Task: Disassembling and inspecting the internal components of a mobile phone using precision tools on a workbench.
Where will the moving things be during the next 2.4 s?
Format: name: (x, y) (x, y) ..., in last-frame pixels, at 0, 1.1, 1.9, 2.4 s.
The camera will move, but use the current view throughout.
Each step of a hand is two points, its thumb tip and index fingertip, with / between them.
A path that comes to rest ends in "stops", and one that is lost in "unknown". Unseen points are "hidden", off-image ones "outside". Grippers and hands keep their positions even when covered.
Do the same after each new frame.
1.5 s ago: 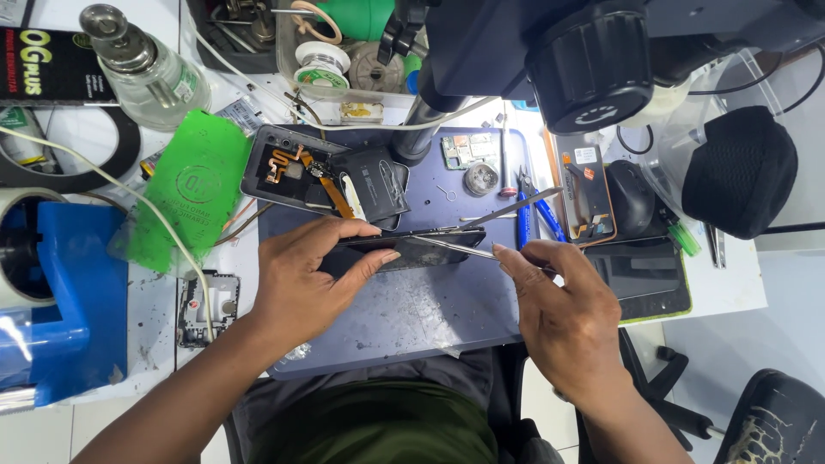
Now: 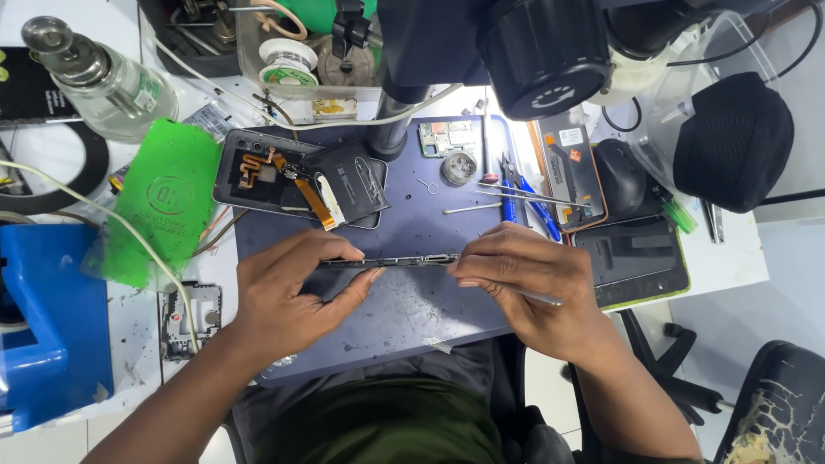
flat metal pry tool: (509, 286) (495, 301) (498, 289) (513, 269)
left hand: (378, 267)/(353, 257) (387, 274)/(360, 265) (412, 274)/(415, 273) (417, 269)/(427, 268)
right hand: (466, 278)/(452, 270) (452, 289)/(440, 280) (457, 291)/(449, 274) (473, 278)/(463, 267)

